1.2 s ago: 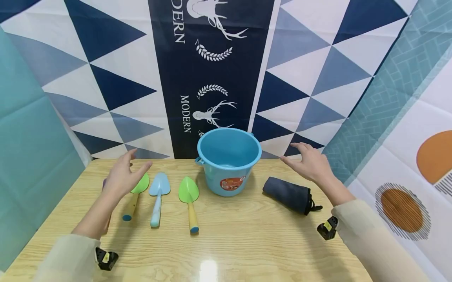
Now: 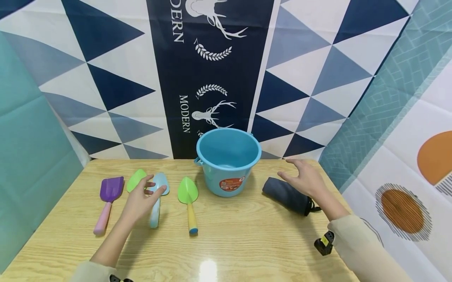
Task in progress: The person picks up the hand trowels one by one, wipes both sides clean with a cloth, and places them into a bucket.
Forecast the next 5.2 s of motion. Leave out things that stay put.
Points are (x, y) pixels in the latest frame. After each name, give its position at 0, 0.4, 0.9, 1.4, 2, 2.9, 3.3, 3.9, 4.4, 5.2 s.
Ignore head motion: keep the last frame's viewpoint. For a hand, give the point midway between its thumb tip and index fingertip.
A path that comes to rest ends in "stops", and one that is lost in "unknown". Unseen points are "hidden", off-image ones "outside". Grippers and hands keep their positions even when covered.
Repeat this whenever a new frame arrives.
left hand: (166, 180) (173, 187) (179, 194) (181, 197) (187, 201) (193, 207) (195, 208) (198, 209) stops
right hand: (291, 166) (289, 172) (287, 175) (287, 177) (286, 181) (285, 186) (285, 187) stops

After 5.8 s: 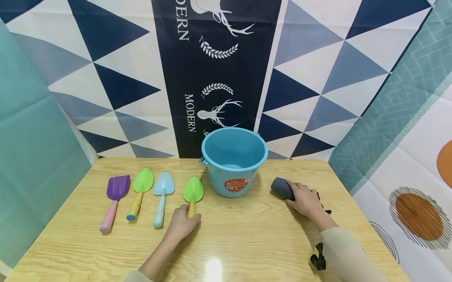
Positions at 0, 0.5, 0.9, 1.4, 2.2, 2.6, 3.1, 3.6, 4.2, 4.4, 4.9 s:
green trowel with yellow handle: (193, 201) (191, 201) (190, 202) (189, 204) (184, 203) (185, 202) (189, 204) (192, 208) (202, 211) (204, 211) (209, 213)
dark gray cloth: (291, 195) (291, 194) (291, 193) (291, 191) (291, 187) (290, 185) (285, 183) (283, 184) (277, 186) (274, 187) (264, 191)
left hand: (201, 210) (197, 209) (195, 209) (193, 209) (188, 209) (186, 208) (190, 210) (192, 213) (201, 216) (203, 217) (207, 217)
right hand: (293, 190) (293, 189) (294, 188) (296, 187) (296, 186) (294, 184) (289, 182) (289, 184) (283, 186) (279, 188) (269, 193)

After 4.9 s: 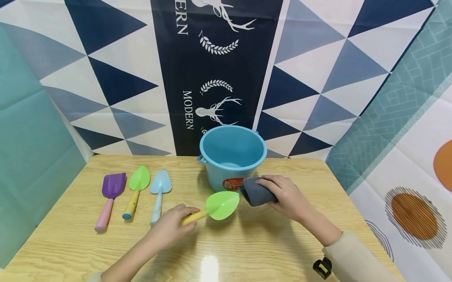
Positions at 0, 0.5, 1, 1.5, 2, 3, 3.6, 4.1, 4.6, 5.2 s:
green trowel with yellow handle: (207, 212) (212, 214) (218, 215) (217, 215) (219, 214) (217, 209) (216, 208) (217, 206) (217, 207) (220, 209)
dark gray cloth: (263, 191) (255, 196) (249, 199) (250, 202) (251, 203) (250, 204) (258, 200) (252, 204) (256, 203) (256, 198)
left hand: (205, 217) (211, 217) (217, 218) (219, 218) (219, 218) (216, 213) (214, 214) (215, 211) (213, 213) (218, 214)
right hand: (268, 192) (259, 197) (251, 202) (244, 210) (247, 207) (243, 206) (252, 202) (244, 207) (250, 206) (248, 197)

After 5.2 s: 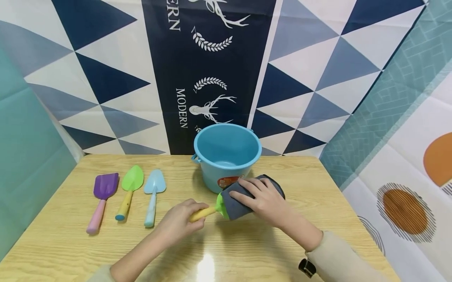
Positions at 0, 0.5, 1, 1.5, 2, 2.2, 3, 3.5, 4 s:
green trowel with yellow handle: (215, 208) (213, 208) (211, 208) (212, 205) (213, 205) (210, 206) (212, 201) (216, 196) (219, 194)
dark gray cloth: (251, 197) (247, 200) (259, 193) (251, 204) (252, 204) (258, 201) (270, 189) (264, 194) (256, 199)
left hand: (213, 214) (212, 214) (207, 214) (209, 211) (209, 211) (207, 212) (206, 209) (212, 206) (214, 203)
right hand: (243, 196) (241, 203) (254, 193) (242, 206) (245, 208) (252, 201) (272, 178) (267, 176) (257, 179)

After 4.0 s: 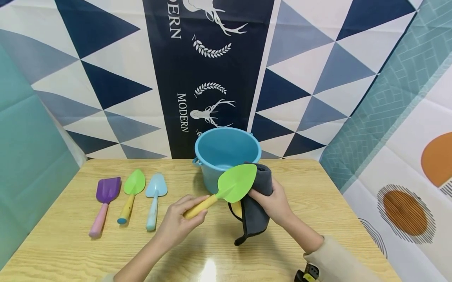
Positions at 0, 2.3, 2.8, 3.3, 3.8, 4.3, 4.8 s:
green trowel with yellow handle: (219, 195) (226, 202) (232, 203) (227, 199) (221, 191) (222, 188) (215, 185)
dark gray cloth: (256, 200) (255, 196) (252, 203) (249, 209) (257, 191) (246, 206) (252, 195)
left hand: (215, 204) (220, 211) (226, 211) (222, 208) (215, 202) (217, 198) (211, 196)

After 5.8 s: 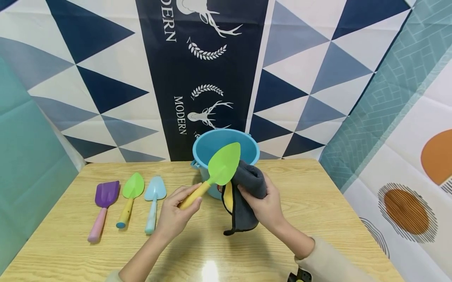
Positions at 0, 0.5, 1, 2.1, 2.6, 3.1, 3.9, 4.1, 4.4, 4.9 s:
green trowel with yellow handle: (211, 180) (212, 178) (216, 184) (217, 182) (212, 180) (206, 179) (200, 173) (198, 171) (196, 171) (193, 168)
dark gray cloth: (245, 196) (239, 205) (248, 192) (239, 206) (244, 202) (248, 198) (251, 199) (251, 200) (251, 200) (254, 203)
left hand: (208, 192) (209, 190) (213, 195) (214, 194) (209, 193) (204, 191) (198, 184) (196, 183) (193, 181) (192, 178)
right hand: (250, 179) (243, 187) (253, 174) (240, 191) (246, 186) (250, 185) (251, 194) (252, 196) (252, 200) (251, 205)

